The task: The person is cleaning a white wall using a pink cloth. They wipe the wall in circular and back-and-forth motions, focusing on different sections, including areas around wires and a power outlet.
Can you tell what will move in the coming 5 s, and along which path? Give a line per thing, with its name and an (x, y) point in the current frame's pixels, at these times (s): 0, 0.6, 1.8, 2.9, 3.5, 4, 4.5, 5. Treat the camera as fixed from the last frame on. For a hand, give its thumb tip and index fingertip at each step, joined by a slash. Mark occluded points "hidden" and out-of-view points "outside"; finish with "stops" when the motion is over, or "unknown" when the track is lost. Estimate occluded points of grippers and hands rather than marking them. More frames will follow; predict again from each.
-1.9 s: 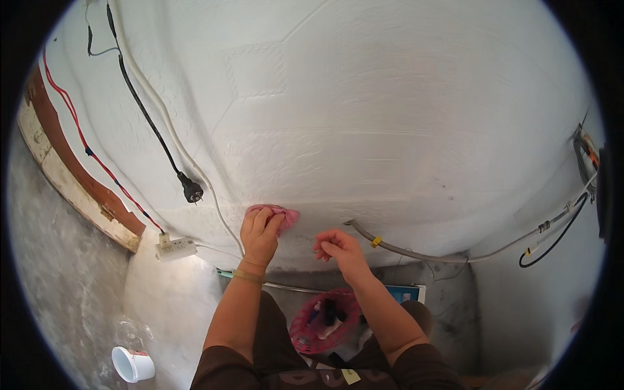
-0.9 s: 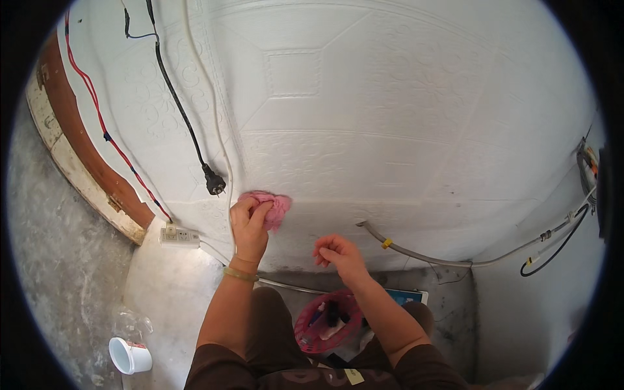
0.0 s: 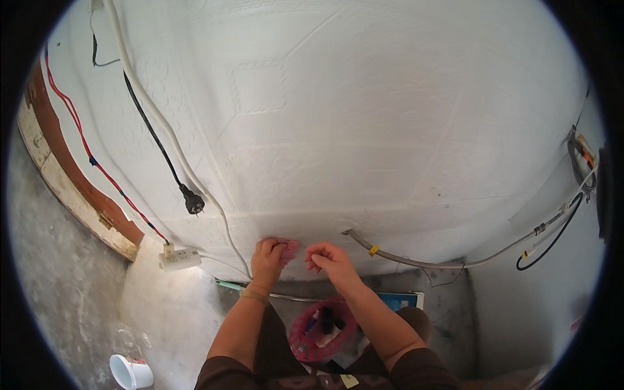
pink cloth: (286, 250) (300, 229) (335, 236) (466, 186) (450, 151) (418, 205) (439, 170) (434, 195)
left hand: (283, 254)/(286, 245) (301, 237)/(306, 228) (322, 227)/(328, 204) (388, 173)/(409, 158) (382, 169)/(405, 152) (382, 165)/(407, 149) (382, 170)/(408, 152) (380, 166)/(404, 148)
right hand: (312, 257)/(306, 252) (326, 248)/(323, 235) (346, 253)/(365, 213) (463, 193)/(481, 177) (444, 160)/(447, 150) (422, 211)/(425, 201) (433, 178)/(436, 170) (438, 203)/(441, 194)

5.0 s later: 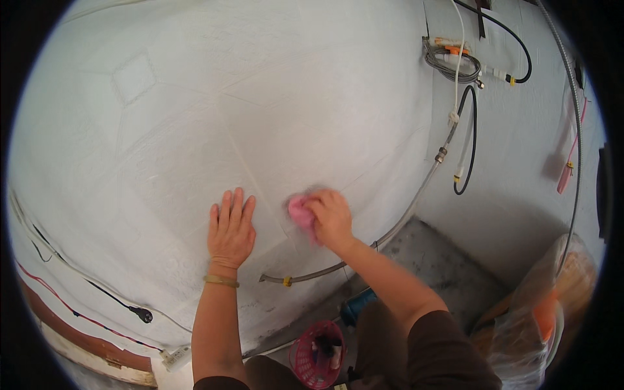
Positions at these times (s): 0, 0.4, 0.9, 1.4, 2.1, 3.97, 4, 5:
pink cloth: (303, 212) (307, 164) (311, 232) (340, 181) (347, 201) (319, 227) stops
right hand: (314, 214)/(308, 207) (315, 166)/(311, 156) (318, 227)/(316, 220) (340, 185)/(344, 175) (345, 203)/(349, 196) (323, 219)/(331, 208) (319, 223)/(327, 211) (320, 219)/(327, 206)

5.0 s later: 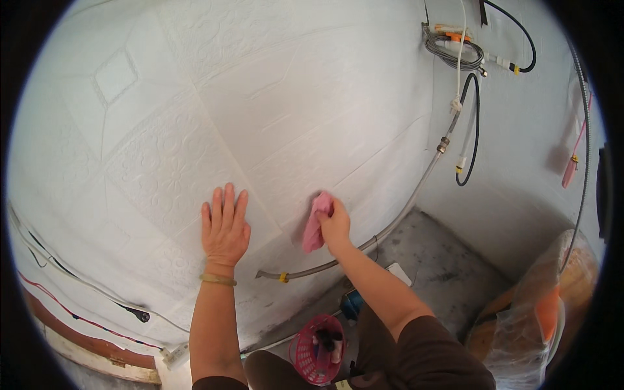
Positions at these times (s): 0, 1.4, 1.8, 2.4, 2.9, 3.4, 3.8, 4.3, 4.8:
pink cloth: (316, 220) (302, 211) (300, 222) (283, 226) (277, 253) (284, 243) (288, 242) (300, 225) (298, 206)
left hand: (235, 219)/(241, 191) (236, 219)/(242, 193) (236, 219)/(241, 192) (235, 218)/(242, 191) (235, 217)/(241, 192) (236, 218)/(243, 192) (233, 219)/(239, 194) (290, 244)/(280, 210) (290, 216)/(301, 198)
right hand: (316, 212)/(324, 198) (306, 215)/(307, 194) (304, 222)/(302, 203) (287, 236)/(282, 221) (282, 253)/(276, 243) (299, 228)/(293, 215) (302, 230)/(296, 213) (306, 217)/(301, 200) (308, 218)/(299, 202)

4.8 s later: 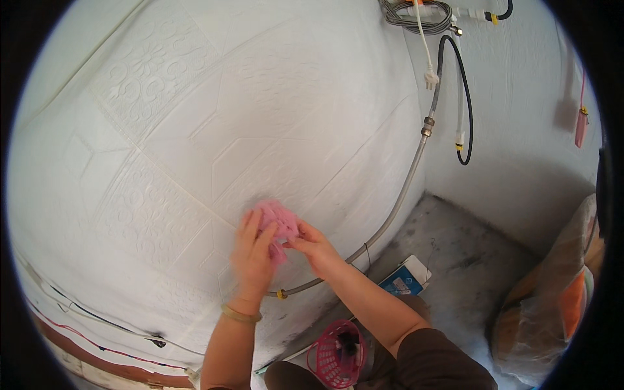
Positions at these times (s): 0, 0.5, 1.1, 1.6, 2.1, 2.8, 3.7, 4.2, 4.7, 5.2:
pink cloth: (276, 226) (230, 133) (296, 194) (237, 82) (307, 143) (219, 126) (258, 183) (255, 217) (130, 179) (178, 208)
left hand: (267, 239)/(272, 220) (233, 152)/(235, 122) (295, 217)/(303, 201) (231, 106)/(244, 79) (306, 167)/(318, 146) (214, 148)/(228, 123) (257, 206)/(265, 187) (252, 238)/(260, 222) (135, 201)/(130, 175) (184, 228)/(181, 210)
right hand: (289, 235)/(281, 219) (307, 222)/(295, 216) (312, 223)/(301, 218) (314, 222)/(304, 219) (320, 222)/(310, 218) (314, 224)/(304, 220) (309, 232)/(301, 230) (304, 236)/(294, 233) (295, 246)/(287, 244) (295, 249)/(287, 247)

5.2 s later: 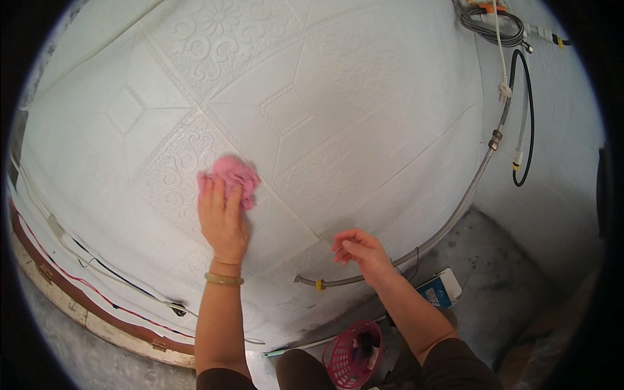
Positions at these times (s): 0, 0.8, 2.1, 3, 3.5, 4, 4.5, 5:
pink cloth: (230, 180) (244, 201) (267, 176) (312, 220) (310, 237) (315, 249) (324, 253) (318, 263)
left hand: (232, 202)/(234, 183) (241, 224)/(245, 208) (269, 197)/(277, 177) (307, 222)/(308, 202) (292, 235)/(309, 214) (284, 246)/(303, 235) (321, 261)/(317, 238) (284, 253)/(291, 242)
right hand: (344, 242)/(336, 238) (340, 244)/(332, 239) (338, 249)/(329, 245) (342, 237)/(334, 233) (339, 248)/(359, 205) (331, 255)/(338, 218) (329, 257)/(336, 222) (335, 248)/(326, 228)

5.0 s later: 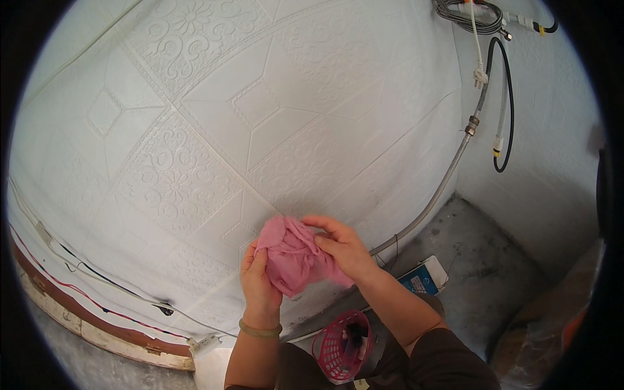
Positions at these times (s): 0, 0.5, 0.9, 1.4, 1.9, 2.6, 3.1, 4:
pink cloth: (295, 254) (295, 253) (288, 251) (298, 256) (311, 248) (322, 231) (327, 136) outside
left hand: (261, 246)/(268, 235) (247, 243)/(260, 228) (245, 239)/(264, 220) (260, 241)/(270, 226) (291, 252)/(282, 231) (230, 204)/(220, 178) (232, 139)/(224, 104) (218, 78)/(205, 40)
right hand: (311, 238)/(302, 219) (322, 226)/(312, 229) (314, 232)/(287, 232) (320, 230)/(286, 236) (333, 223)/(295, 227) (325, 223)/(318, 210) (319, 121)/(321, 114) (226, 13)/outside

